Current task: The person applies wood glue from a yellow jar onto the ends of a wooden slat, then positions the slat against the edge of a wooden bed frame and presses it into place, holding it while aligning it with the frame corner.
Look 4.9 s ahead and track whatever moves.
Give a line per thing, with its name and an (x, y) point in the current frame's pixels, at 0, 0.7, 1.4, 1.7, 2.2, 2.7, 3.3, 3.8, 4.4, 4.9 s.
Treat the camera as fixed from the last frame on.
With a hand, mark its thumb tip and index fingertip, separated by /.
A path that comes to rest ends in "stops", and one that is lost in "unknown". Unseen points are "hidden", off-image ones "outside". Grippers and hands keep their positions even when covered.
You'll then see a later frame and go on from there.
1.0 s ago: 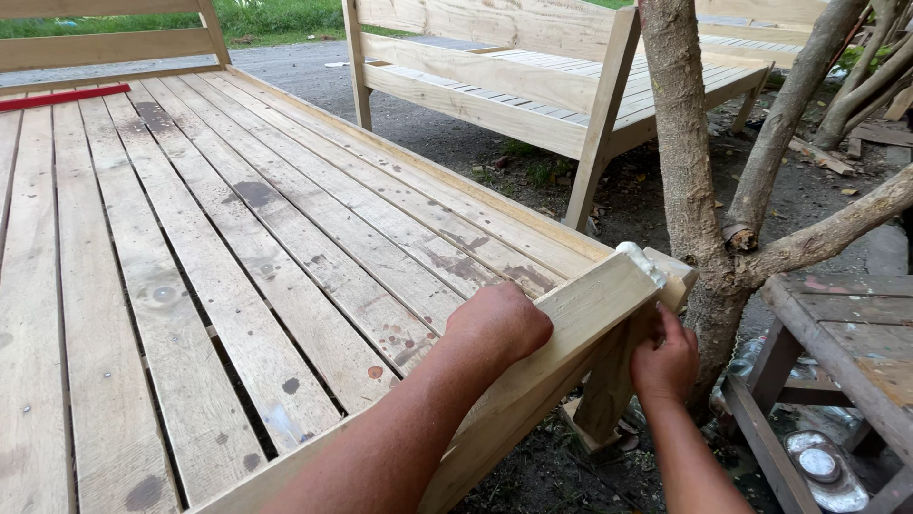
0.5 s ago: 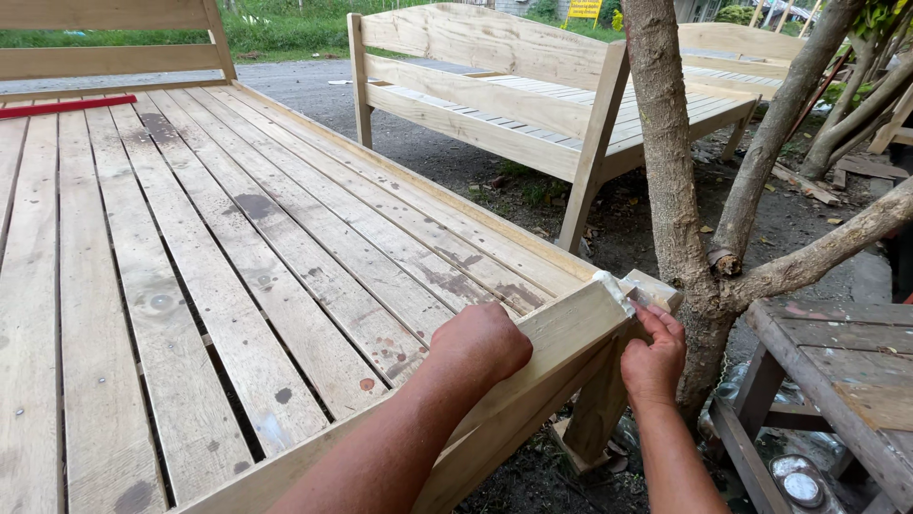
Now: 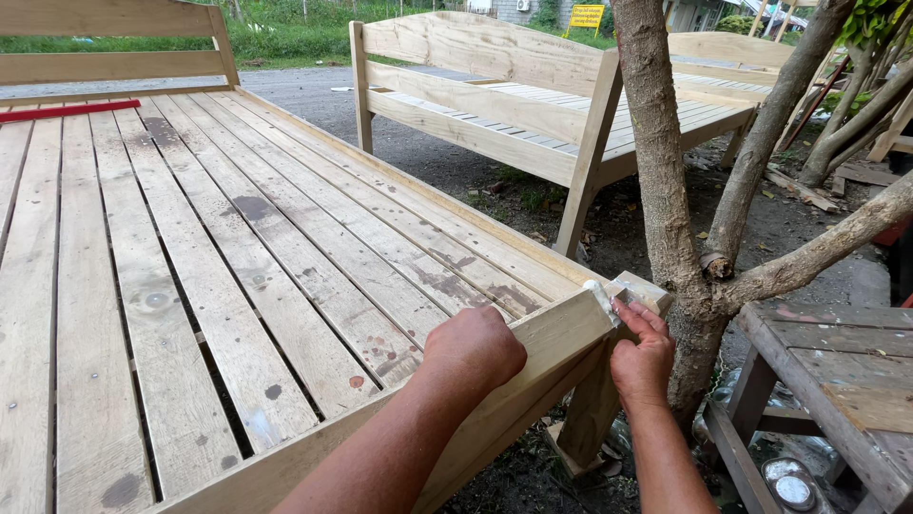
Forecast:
long pale wooden slat: (538, 351) (545, 347) (543, 344) (544, 345) (544, 345) (546, 343) (545, 342) (547, 346) (557, 349) (557, 349)
left hand: (501, 351)/(493, 347) (511, 356)/(500, 351) (510, 355)/(496, 347) (510, 354)/(495, 345) (510, 355)/(497, 349) (513, 355)/(500, 347) (512, 353)/(498, 343) (513, 360)/(505, 348) (522, 360)/(511, 350) (521, 361)/(512, 355)
right hand: (627, 347)/(614, 302) (608, 369)/(623, 327) (583, 386)/(610, 328) (598, 387)/(602, 344) (586, 377)/(612, 329) (578, 393)/(603, 344) (589, 389)/(596, 350) (644, 332)/(643, 304) (635, 341)/(635, 319) (640, 337)/(637, 313)

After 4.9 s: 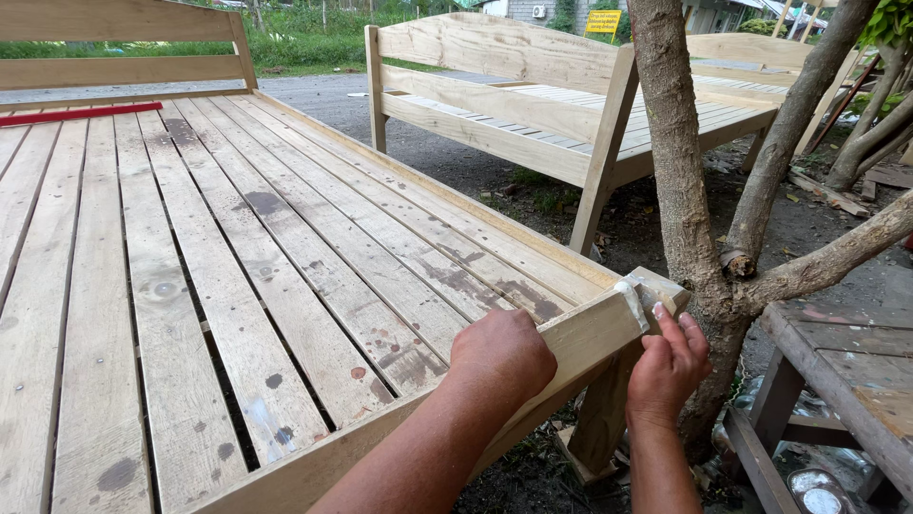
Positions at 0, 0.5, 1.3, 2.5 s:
right hand: (655, 338)/(652, 313) (666, 369)/(668, 341) (589, 395)/(622, 339) (603, 394)/(620, 340)

